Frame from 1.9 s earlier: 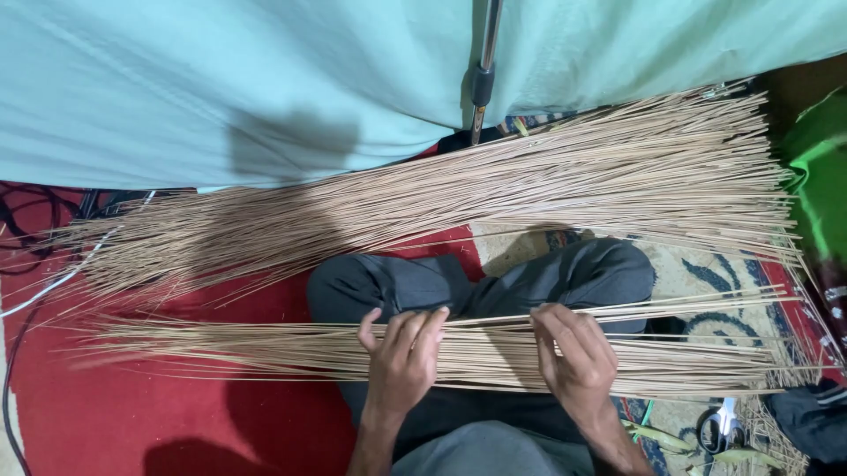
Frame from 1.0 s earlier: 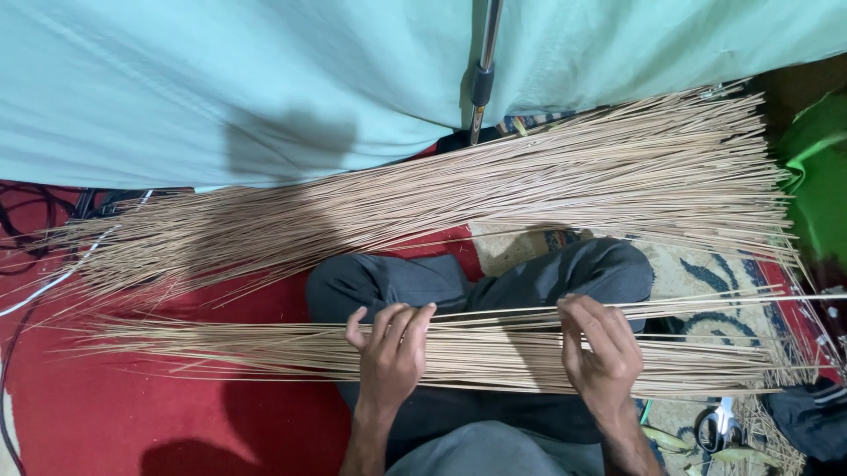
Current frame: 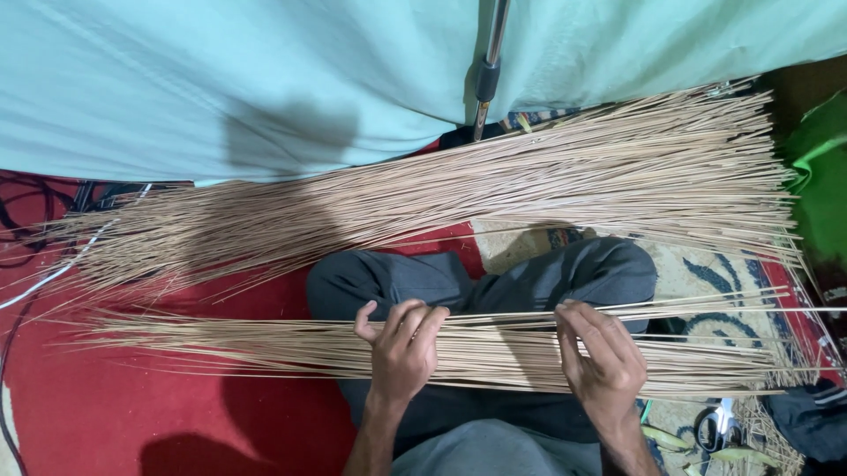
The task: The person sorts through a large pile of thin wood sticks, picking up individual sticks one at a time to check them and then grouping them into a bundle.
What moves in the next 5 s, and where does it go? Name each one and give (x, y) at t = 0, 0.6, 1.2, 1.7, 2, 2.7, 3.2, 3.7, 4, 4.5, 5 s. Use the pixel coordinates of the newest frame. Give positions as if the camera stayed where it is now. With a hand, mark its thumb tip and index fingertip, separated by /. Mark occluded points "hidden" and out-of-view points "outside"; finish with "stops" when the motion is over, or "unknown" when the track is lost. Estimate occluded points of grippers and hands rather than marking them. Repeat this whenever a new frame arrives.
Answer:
thin wood stick: (602, 312) (615, 327) (622, 333) (622, 325) (621, 333) (616, 327) (613, 303) (598, 302) (586, 315) (541, 323) (498, 314)
left hand: (433, 313)/(445, 313) (442, 316)/(451, 307) (436, 317)/(452, 319) (340, 310)/(352, 296) (349, 309)/(362, 293) (387, 319)/(386, 300) (356, 314)/(371, 312) (419, 321)/(422, 310) (406, 325)/(420, 319) (426, 325)/(429, 315) (407, 322)/(421, 319)
right hand: (556, 320)/(561, 311) (535, 331)/(540, 320) (499, 332)/(498, 323) (493, 328)/(492, 317) (442, 338)/(436, 326) (452, 332)/(445, 320) (499, 325)/(497, 309) (502, 318)/(491, 310) (514, 320)/(512, 300) (516, 327)/(507, 316) (548, 312)/(540, 304)

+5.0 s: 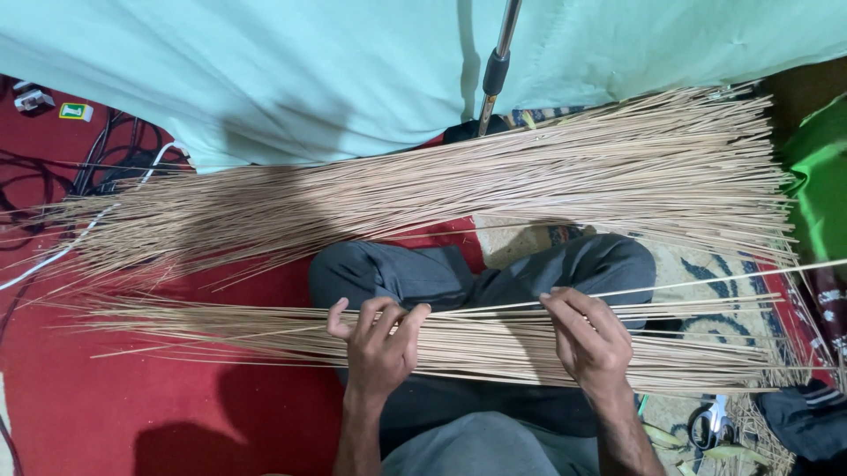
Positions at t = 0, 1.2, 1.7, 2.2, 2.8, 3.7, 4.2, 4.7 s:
thin wood stick: (503, 307) (457, 318) (403, 319) (358, 318) (338, 328) (312, 329) (345, 327) (426, 308)
left hand: (411, 313)/(425, 311) (441, 317)/(465, 316) (472, 323)/(467, 297) (416, 309)/(435, 307) (441, 314)/(458, 313) (461, 319)/(468, 314) (451, 318)/(463, 317) (419, 310)/(428, 306)
right hand: (553, 307)/(545, 298) (515, 326)/(515, 312) (536, 316)/(529, 308) (553, 307)/(557, 296) (532, 317)/(532, 305) (529, 321)/(519, 312) (532, 326)/(535, 310) (583, 310)/(585, 299)

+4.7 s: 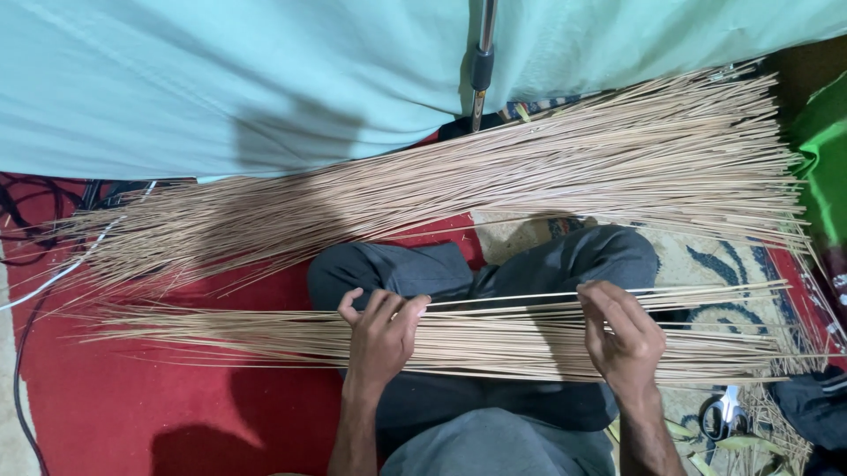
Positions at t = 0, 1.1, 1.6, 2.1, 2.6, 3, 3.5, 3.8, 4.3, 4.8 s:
small bundle of thin wood sticks: (453, 342) (453, 342) (453, 342) (453, 342) (447, 343) (448, 342) (452, 347) (441, 349) (438, 329) (438, 329)
thin wood stick: (423, 304) (528, 314) (541, 303) (544, 313) hidden hidden hidden hidden hidden hidden
left hand: (417, 306)/(426, 302) (443, 311)/(448, 308) (394, 305)/(404, 304) (387, 312)/(388, 308) (440, 358)/(428, 302) (445, 380)/(452, 310) (436, 361)/(445, 337) (438, 369)/(449, 332) (437, 266)/(440, 256) (419, 185)/(424, 170)
right hand: (583, 301)/(584, 289) (530, 326)/(529, 312) (574, 321)/(576, 306) (570, 324)/(570, 312) (543, 333)/(551, 307) (525, 377)/(499, 308) (530, 334)/(524, 329) (529, 357)/(506, 316) (507, 289)/(504, 253) (504, 173)/(495, 161)

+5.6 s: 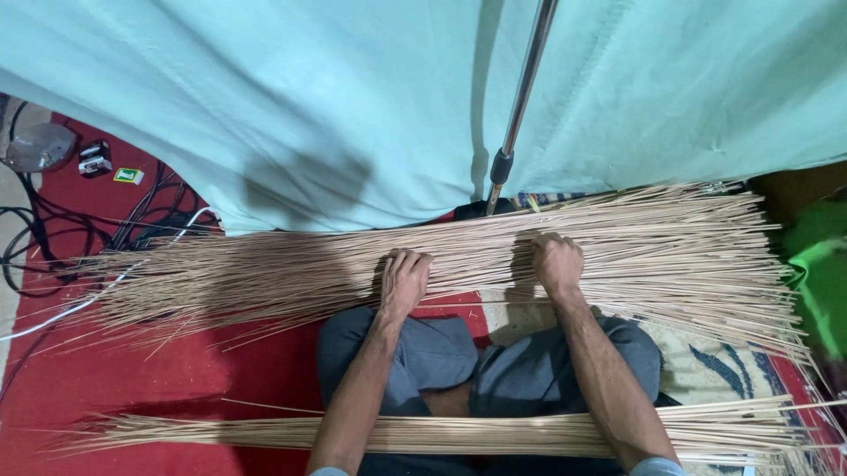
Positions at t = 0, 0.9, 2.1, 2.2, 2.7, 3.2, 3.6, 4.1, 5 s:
thin wood stick: hidden (484, 244) (504, 337) (506, 337) (500, 344) (496, 346) (477, 345) (461, 355) (425, 359)
left hand: (428, 266)/(432, 261) (410, 264)/(423, 254) (398, 343)/(405, 338) (410, 339)/(413, 337) (398, 349)/(412, 345) (402, 351)/(413, 346) (403, 343)/(414, 348) (432, 357)/(464, 351) (427, 361)/(443, 349)
right hand: (536, 249)/(532, 249) (530, 242)/(524, 239) (517, 343)/(513, 332) (516, 343)/(512, 334) (533, 349)/(527, 341) (534, 352)/(529, 345) (551, 345)/(548, 340) (538, 347)/(530, 341) (570, 346)/(560, 348)

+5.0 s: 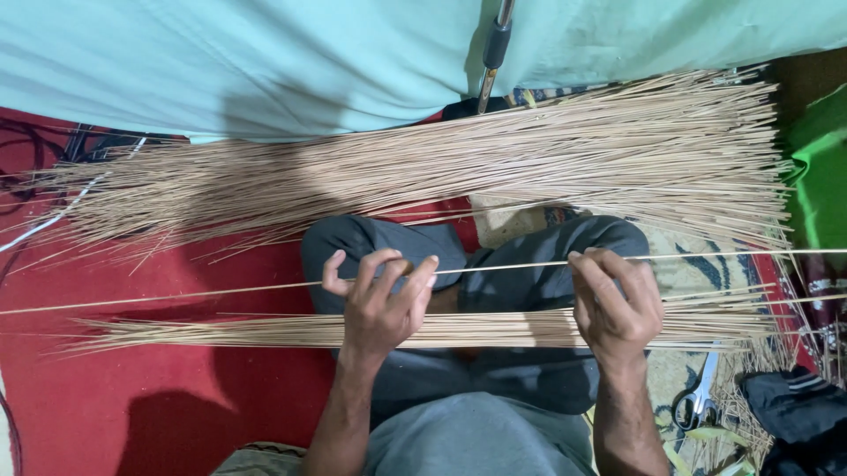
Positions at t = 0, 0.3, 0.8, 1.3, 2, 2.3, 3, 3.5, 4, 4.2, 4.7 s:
thin wood stick: (423, 274) (411, 289) (391, 293) (362, 298) (308, 312) (282, 335) (258, 343) (246, 323) (255, 322) (261, 323) (329, 312)
left hand: (426, 276)/(444, 263) (475, 285)/(493, 275) (463, 290)/(467, 267) (440, 282)/(445, 283) (434, 288)/(440, 286) (477, 294)/(482, 291) (478, 295)/(483, 295) (458, 299)/(458, 287) (434, 293)/(441, 295) (447, 298)/(449, 295) (450, 301)/(444, 304)
right hand: (578, 257)/(567, 259) (528, 277)/(518, 274) (542, 273)/(531, 271) (554, 278)/(551, 267) (557, 281)/(556, 269) (515, 301)/(509, 286) (516, 303)/(510, 291) (535, 295)/(536, 283) (534, 301)/(533, 286) (532, 296)/(534, 284) (523, 306)/(528, 293)

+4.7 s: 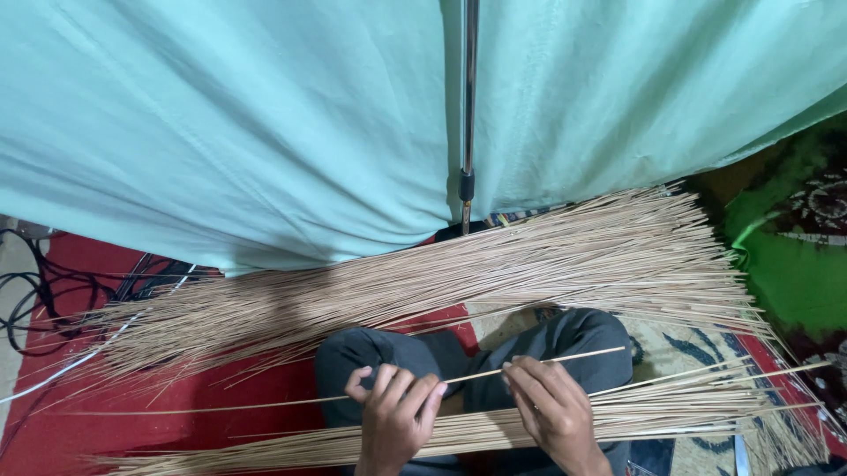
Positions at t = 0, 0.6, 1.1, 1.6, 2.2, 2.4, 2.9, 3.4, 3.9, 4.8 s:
thin wood stick: (337, 398) (373, 389) (394, 372) (423, 361) (447, 358) (466, 353) (493, 357) (505, 354) (508, 345) (511, 359)
left hand: (442, 383)/(438, 387) (438, 378)/(433, 386) (405, 369)/(415, 367) (400, 365)/(406, 360) (397, 366)/(402, 360) (371, 370)/(380, 358) (388, 369)/(393, 361) (375, 369)/(385, 361) (328, 368)/(331, 357) (270, 383)/(273, 368)
right hand: (506, 381)/(506, 367) (511, 378)/(509, 360) (544, 352)/(546, 347) (543, 352)/(548, 346) (525, 356)/(535, 351) (548, 345)/(555, 343) (518, 357)/(525, 352) (515, 363)/(525, 349) (557, 345)/(571, 338) (512, 363)/(520, 354)

